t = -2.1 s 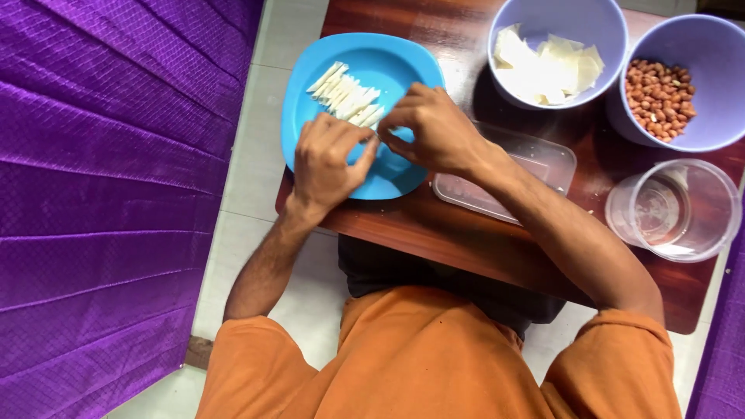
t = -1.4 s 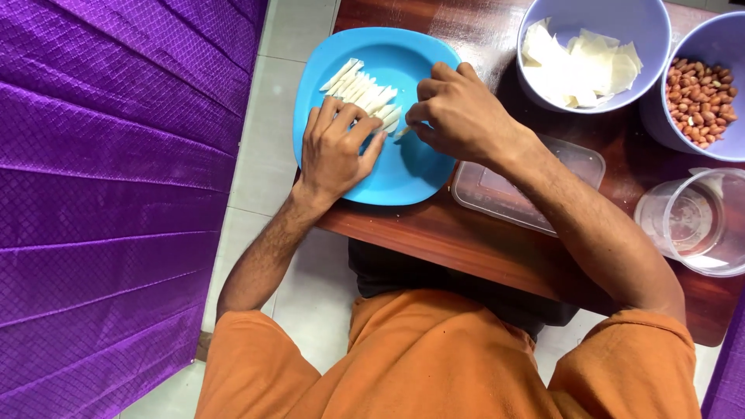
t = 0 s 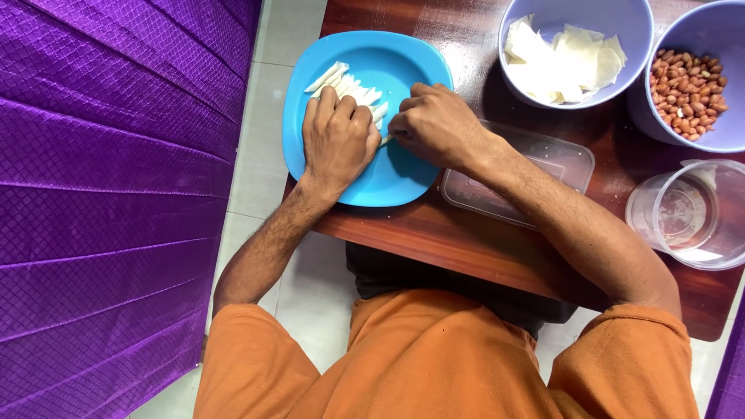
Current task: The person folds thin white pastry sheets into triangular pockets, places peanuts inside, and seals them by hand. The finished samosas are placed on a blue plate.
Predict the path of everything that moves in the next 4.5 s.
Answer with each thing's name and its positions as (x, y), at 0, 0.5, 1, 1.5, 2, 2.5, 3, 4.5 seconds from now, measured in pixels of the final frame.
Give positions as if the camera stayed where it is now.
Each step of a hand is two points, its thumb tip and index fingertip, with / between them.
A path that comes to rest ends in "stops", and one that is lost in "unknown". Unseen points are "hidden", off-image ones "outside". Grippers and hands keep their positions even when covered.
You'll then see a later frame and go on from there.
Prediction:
small rolled white pastry: (385, 140) (373, 128) (372, 127) (374, 126) (377, 127) (394, 146) stops
left hand: (367, 119)/(361, 120) (358, 126)/(361, 124) (355, 127)/(360, 123) (357, 127)/(360, 123) (358, 125)/(363, 121) (369, 122)/(373, 119) (512, 102)/(505, 101) (561, 19)/(608, 2)
right hand: (401, 131)/(399, 131) (386, 123)/(387, 123) (385, 121)/(394, 123) (391, 126)/(393, 123) (392, 127)/(393, 124) (401, 127)/(404, 122) (570, 81)/(557, 55) (619, 58)/(617, 55)

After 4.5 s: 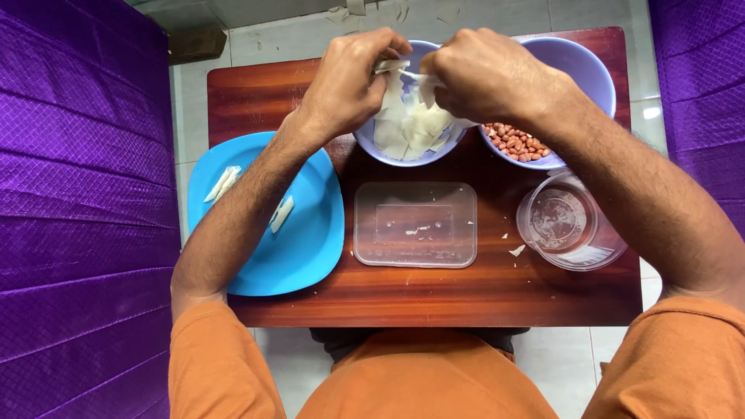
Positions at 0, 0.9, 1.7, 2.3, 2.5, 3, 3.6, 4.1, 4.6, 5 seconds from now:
thin white square pastry sheet: (391, 86) (381, 68) (372, 66) (369, 66) (367, 69) (369, 73) (436, 115) (435, 182) (427, 224) (426, 226)
left hand: (376, 75)/(402, 55) (359, 70)/(392, 42) (353, 65)/(382, 39) (353, 72)/(380, 47) (352, 68)/(379, 44) (356, 71)/(378, 49) (428, 127)/(430, 87) (428, 191)/(422, 149) (428, 214)/(420, 180) (415, 207)/(419, 200)
right hand: (445, 87)/(443, 85) (418, 124)/(412, 113) (393, 149)/(383, 136) (390, 122)/(418, 105) (386, 139)/(382, 139) (402, 121)/(391, 98) (442, 104)/(433, 90) (446, 157)/(439, 160) (431, 203)/(428, 218) (429, 219)/(430, 217)

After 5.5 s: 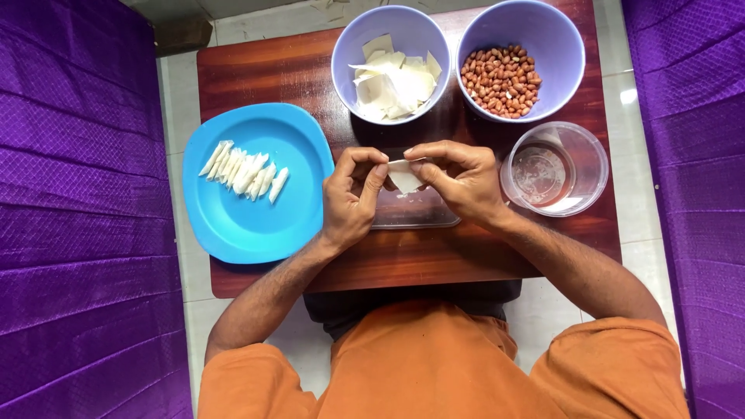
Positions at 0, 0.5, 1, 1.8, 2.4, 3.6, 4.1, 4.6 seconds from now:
thin white square pastry sheet: (404, 176) (403, 189) (404, 185) (402, 171) (404, 179) (416, 177) (418, 177) (422, 184)
left hand: (384, 164)/(386, 160) (393, 172)/(395, 165) (391, 171)/(394, 162) (387, 171)/(384, 158) (394, 174)/(394, 163) (399, 178)/(395, 166) (399, 181)/(400, 173) (399, 184)/(400, 176)
right hand: (416, 166)/(412, 155) (411, 177)/(401, 167) (419, 178)/(407, 179) (419, 166)/(413, 146) (418, 176)/(410, 179) (422, 175)/(415, 160) (424, 174)/(418, 148) (422, 180)/(419, 177)

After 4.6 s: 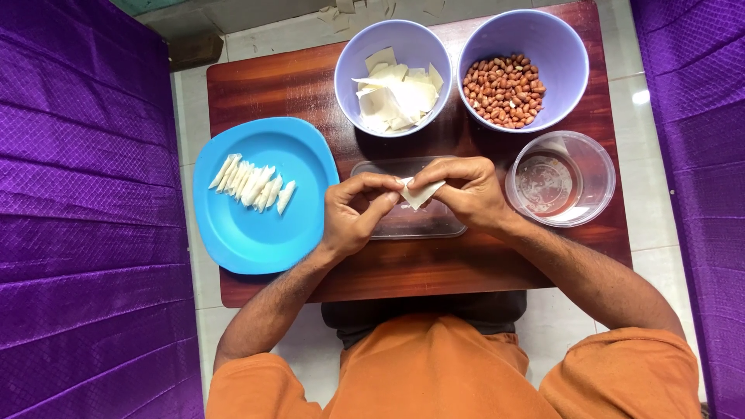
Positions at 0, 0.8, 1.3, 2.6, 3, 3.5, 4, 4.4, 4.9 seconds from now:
thin white square pastry sheet: (419, 193) (410, 200) (412, 200) (414, 202) (413, 208) (407, 184) (402, 199) (401, 194) (400, 186)
left hand: (395, 194)/(396, 185) (399, 186)/(395, 173) (396, 187)/(390, 172) (403, 194)/(404, 178) (400, 191)/(397, 180) (403, 207)/(403, 181) (398, 195)/(396, 182) (393, 187)/(380, 158) (397, 195)/(378, 149)
right hand: (419, 188)/(416, 186) (414, 191)/(401, 193) (420, 195)/(411, 198) (424, 194)/(410, 201) (416, 202)/(410, 202) (418, 179)/(423, 188) (406, 189)/(408, 184) (403, 197)/(405, 192) (410, 184)/(405, 167)

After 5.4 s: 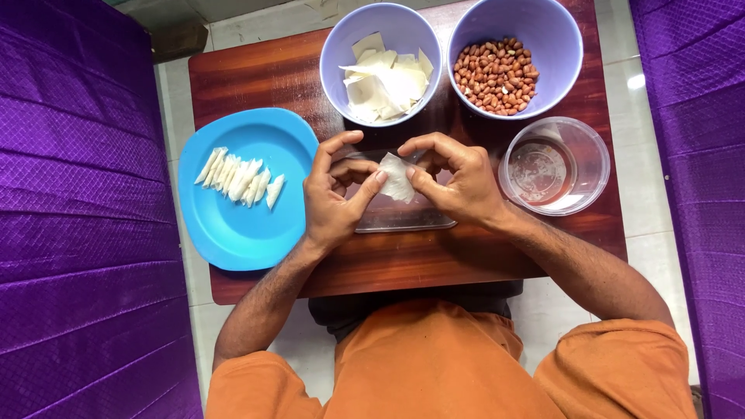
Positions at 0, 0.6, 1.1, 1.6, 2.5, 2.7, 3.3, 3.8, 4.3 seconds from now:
thin white square pastry sheet: (397, 178) (408, 175) (412, 193) (408, 188) stops
left hand: (381, 174)/(356, 132) (407, 192)/(409, 177) (404, 193)/(398, 186) (400, 189)/(400, 177) (441, 146)/(441, 134) (467, 78)/(463, 72) (462, 99)/(469, 63) (475, 68)/(488, 46) (453, 52)/(472, 31)
right hand: (411, 170)/(403, 149) (421, 173)/(418, 162) (417, 189)/(418, 165) (412, 184)/(417, 166) (534, 47)/(518, 49) (503, 61)/(497, 56) (525, 50)/(516, 53) (535, 66)/(523, 69) (515, 52)/(506, 58)

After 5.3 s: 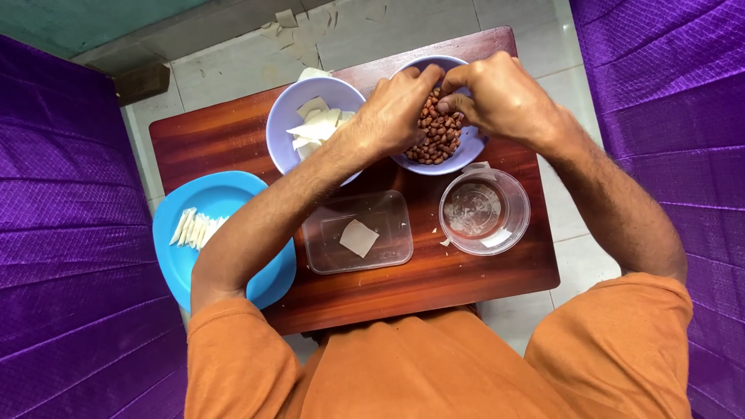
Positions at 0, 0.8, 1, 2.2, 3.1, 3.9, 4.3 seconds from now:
pinch of red-skinned peanuts: hidden hidden (438, 103) (372, 256) hidden hidden hidden
left hand: (413, 124)/(432, 79) (423, 132)/(447, 75) (429, 127)/(438, 89) (363, 266)/(362, 256) (366, 243)/(364, 239) stops
right hand: (450, 105)/(449, 95) (448, 106)/(443, 102) (452, 110)/(444, 97) (379, 257)/(373, 255) (377, 241)/(371, 240) (373, 237)/(371, 239) (367, 240)/(367, 238)

